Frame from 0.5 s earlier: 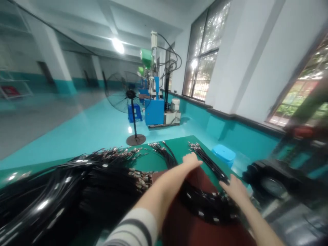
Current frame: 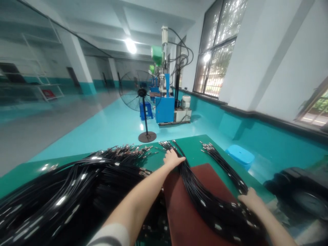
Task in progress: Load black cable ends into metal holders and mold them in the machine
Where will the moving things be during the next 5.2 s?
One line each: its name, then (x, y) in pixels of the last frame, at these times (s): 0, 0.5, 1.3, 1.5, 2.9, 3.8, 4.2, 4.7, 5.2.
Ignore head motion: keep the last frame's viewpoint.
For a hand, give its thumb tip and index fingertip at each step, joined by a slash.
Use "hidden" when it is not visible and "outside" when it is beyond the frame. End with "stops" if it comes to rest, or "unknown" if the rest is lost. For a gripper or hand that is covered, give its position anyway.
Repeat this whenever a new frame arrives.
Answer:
thick bundle of black cables with metal ends: (225, 219) (232, 223) outside outside outside outside outside outside outside
left hand: (184, 158)/(173, 151) (187, 147)/(183, 146) outside (131, 233)/(160, 191) (119, 203)/(132, 205) (135, 180)/(145, 188) (123, 180)/(137, 193) (130, 180)/(140, 194) (135, 175)/(141, 194)
right hand: (240, 194)/(245, 192) (241, 188)/(248, 183) outside outside outside/(163, 237) (190, 230)/(193, 240) (168, 233)/(174, 237) (168, 239)/(174, 236) (172, 230)/(171, 213)

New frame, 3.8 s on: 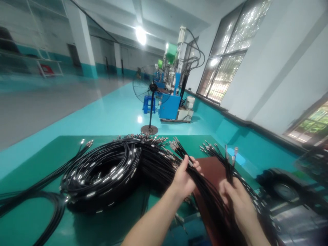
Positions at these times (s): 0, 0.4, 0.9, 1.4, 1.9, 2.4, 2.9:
thick bundle of black cables with metal ends: (225, 222) (222, 224) (220, 220) (215, 220) (223, 223) (228, 232) (233, 234)
left hand: (188, 154)/(194, 159) (181, 153)/(193, 160) (188, 153)/(196, 160) (184, 152)/(192, 162) (183, 155)/(189, 165) (182, 150)/(187, 159) (228, 184)/(222, 181)
right hand: (223, 182)/(222, 188) (210, 182)/(208, 188) (209, 186)/(210, 187) (211, 182)/(207, 175) (198, 185)/(199, 188) (192, 217)/(187, 217) (215, 160)/(207, 155)

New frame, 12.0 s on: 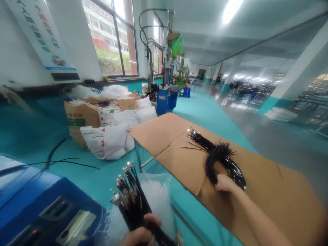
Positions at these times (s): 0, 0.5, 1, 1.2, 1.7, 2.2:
thick bundle of black cables with metal ends: hidden (123, 237) (182, 230) (218, 193) (205, 197) (205, 192)
looped bundle of black cables: (220, 161) (204, 170) (205, 195) (205, 195) (205, 195) hidden
right hand: (213, 184)/(216, 182) (202, 195)/(203, 191) outside/(194, 228) (223, 191)/(217, 182) (203, 162)/(200, 159) (207, 151)/(211, 155)

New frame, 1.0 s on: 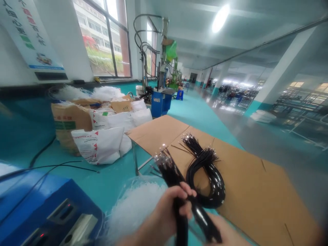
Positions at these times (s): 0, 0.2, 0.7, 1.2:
thick bundle of black cables with metal ends: (191, 212) (217, 180) (205, 187) (204, 185)
left hand: (185, 193)/(189, 189) (193, 155)/(196, 147) (190, 128)/(190, 130) (191, 154)/(186, 151)
right hand: (209, 240)/(198, 212) (221, 179)/(215, 173) (202, 158)/(199, 156) (204, 149)/(207, 153)

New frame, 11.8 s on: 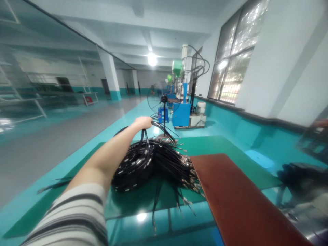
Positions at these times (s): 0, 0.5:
small bunch of black cables: (146, 127) (249, 205)
left hand: (150, 126)/(151, 124) (226, 187)/(234, 188)

